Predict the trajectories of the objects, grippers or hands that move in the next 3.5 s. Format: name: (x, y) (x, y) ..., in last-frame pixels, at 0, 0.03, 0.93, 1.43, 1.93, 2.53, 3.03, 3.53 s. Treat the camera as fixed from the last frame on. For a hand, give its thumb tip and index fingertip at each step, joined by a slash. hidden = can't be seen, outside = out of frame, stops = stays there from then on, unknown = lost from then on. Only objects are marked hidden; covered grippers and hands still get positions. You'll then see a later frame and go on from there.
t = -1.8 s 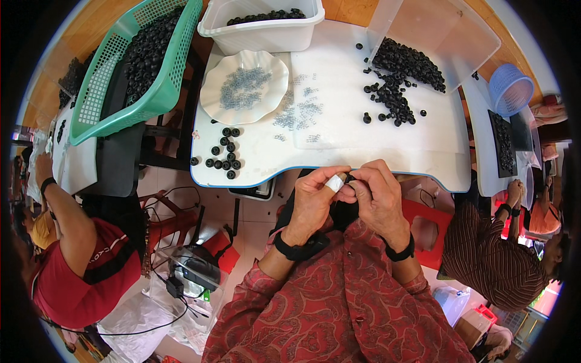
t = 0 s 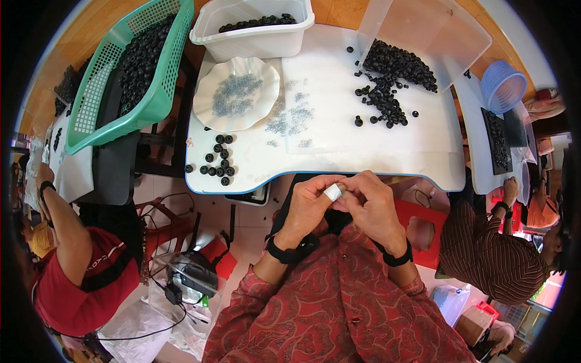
black plastic cord lock: hidden hidden (338, 185) (338, 182) (338, 188) (339, 184) (344, 175) (313, 73)
left hand: (340, 188)/(346, 180) (338, 187)/(345, 178) (335, 195)/(340, 174) (337, 187)/(340, 170) (337, 191)/(342, 177) (331, 188)/(345, 171) (335, 170)/(351, 165) (309, 64)/(320, 61)
right hand: (344, 196)/(346, 187) (346, 194)/(347, 185) (325, 197)/(337, 168) (325, 192)/(336, 166) (323, 195)/(335, 167) (330, 206)/(353, 162) (369, 242)/(368, 234) (380, 258)/(381, 255)

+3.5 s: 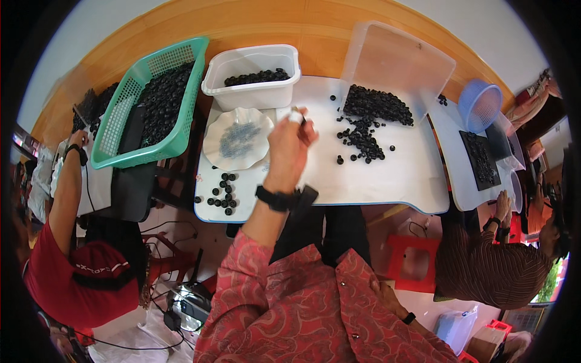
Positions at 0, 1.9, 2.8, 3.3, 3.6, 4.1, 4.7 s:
left hand: (299, 114)/(307, 111) (303, 206)/(307, 199) (289, 193)/(290, 183) (296, 190)/(297, 181) (298, 186)/(297, 176) (288, 183)/(286, 176) (290, 186)/(289, 177)
right hand: (374, 285)/(376, 284) outside (377, 315)/(376, 305) (385, 304)/(380, 302) (386, 270)/(388, 266) (335, 190)/(333, 185) (310, 159)/(308, 151)

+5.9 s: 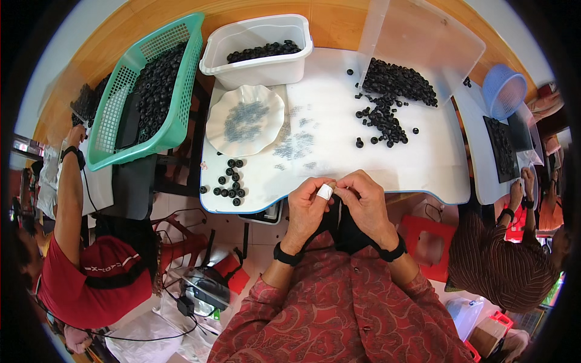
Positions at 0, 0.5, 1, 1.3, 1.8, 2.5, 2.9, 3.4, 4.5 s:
round black cord lock body: (360, 144) (360, 144) (360, 144) (360, 144) (362, 166) (355, 172) (347, 171) (343, 170) (348, 179)
small black plastic plunger: (359, 139) (359, 139) (359, 139) (361, 148) (365, 164) (364, 168) (364, 155) (355, 138) (355, 138)
tiny metal spring: hidden hidden hidden (373, 179) (372, 167) hidden hidden (365, 151) (352, 179)
left hand: (328, 187)/(332, 181) (349, 179)/(353, 182) (359, 148)/(353, 138) (359, 151)/(355, 140) (358, 172)/(360, 162) (353, 178)/(354, 166) (347, 179)/(348, 164) (341, 179)/(344, 162) (341, 179)/(348, 171)
right hand: (340, 189)/(341, 185) (359, 186)/(361, 183) (375, 183)/(378, 181) (374, 183)/(377, 181) (376, 169)/(376, 167) (369, 168)/(370, 166) (370, 155)/(371, 154) (370, 152)/(372, 149) (358, 182)/(360, 180)

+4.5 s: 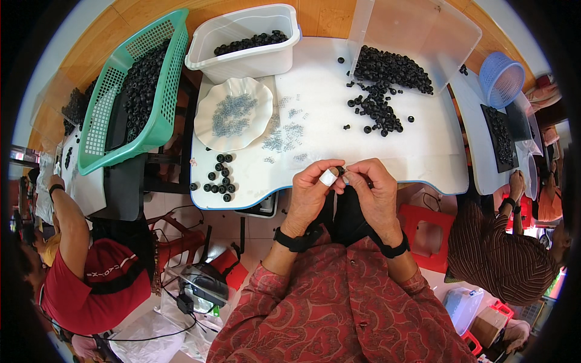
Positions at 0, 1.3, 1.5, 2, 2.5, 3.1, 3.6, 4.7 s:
round black cord lock body: (340, 171) (337, 175) (336, 173) (333, 171) (329, 165) (331, 167) (340, 172) (344, 173)
small black plastic plunger: (347, 127) (347, 127) (347, 127) (347, 127) (347, 127) (347, 148) (348, 165) (351, 173)
left hand: (334, 171)/(341, 162) (330, 172)/(338, 166) (329, 170)/(338, 165) (329, 170)/(337, 164) (322, 163)/(330, 157) (324, 165)/(333, 158) (333, 170)/(343, 163) (335, 172)/(346, 165)
right hand: (351, 174)/(353, 172) (349, 177)/(349, 175) (350, 179)/(348, 176) (345, 178)/(342, 171) (355, 135)/(352, 126) (353, 152)/(354, 150) (352, 170)/(352, 161) (356, 176)/(356, 171)

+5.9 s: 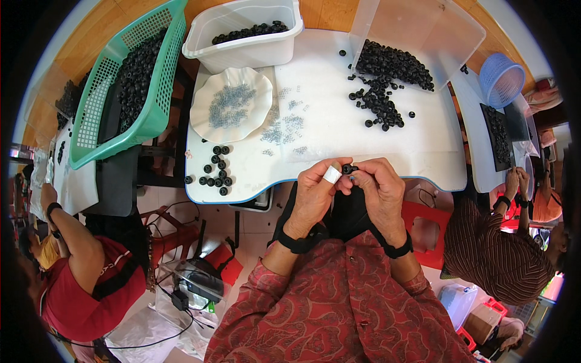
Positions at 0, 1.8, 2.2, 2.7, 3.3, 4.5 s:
left hand: (337, 167)/(349, 162) (338, 177)/(344, 168) (339, 177)/(346, 167) (338, 178)/(345, 170) (343, 182)/(346, 176) (346, 184)/(348, 177)
right hand: (360, 172)/(359, 167) (356, 181)/(354, 171) (357, 181)/(357, 174) (355, 182)/(357, 176) (350, 187)/(355, 183) (350, 190)/(356, 186)

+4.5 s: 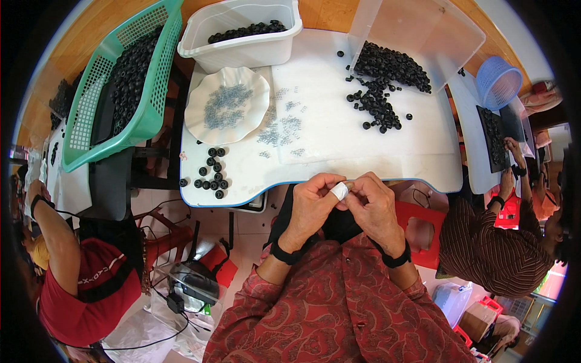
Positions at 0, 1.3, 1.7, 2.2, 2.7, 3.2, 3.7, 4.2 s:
left hand: (344, 186)/(345, 180) (341, 185)/(345, 176) (332, 184)/(342, 177) (336, 192)/(338, 187) (336, 191)/(346, 179) (334, 191)/(340, 180) (336, 189)/(341, 176) (326, 184)/(342, 179)
right hand: (347, 193)/(354, 189) (352, 188)/(351, 185) (346, 194)/(349, 187) (325, 202)/(345, 167) (324, 196)/(339, 168) (325, 192)/(334, 168) (325, 190)/(335, 166) (349, 196)/(356, 172)

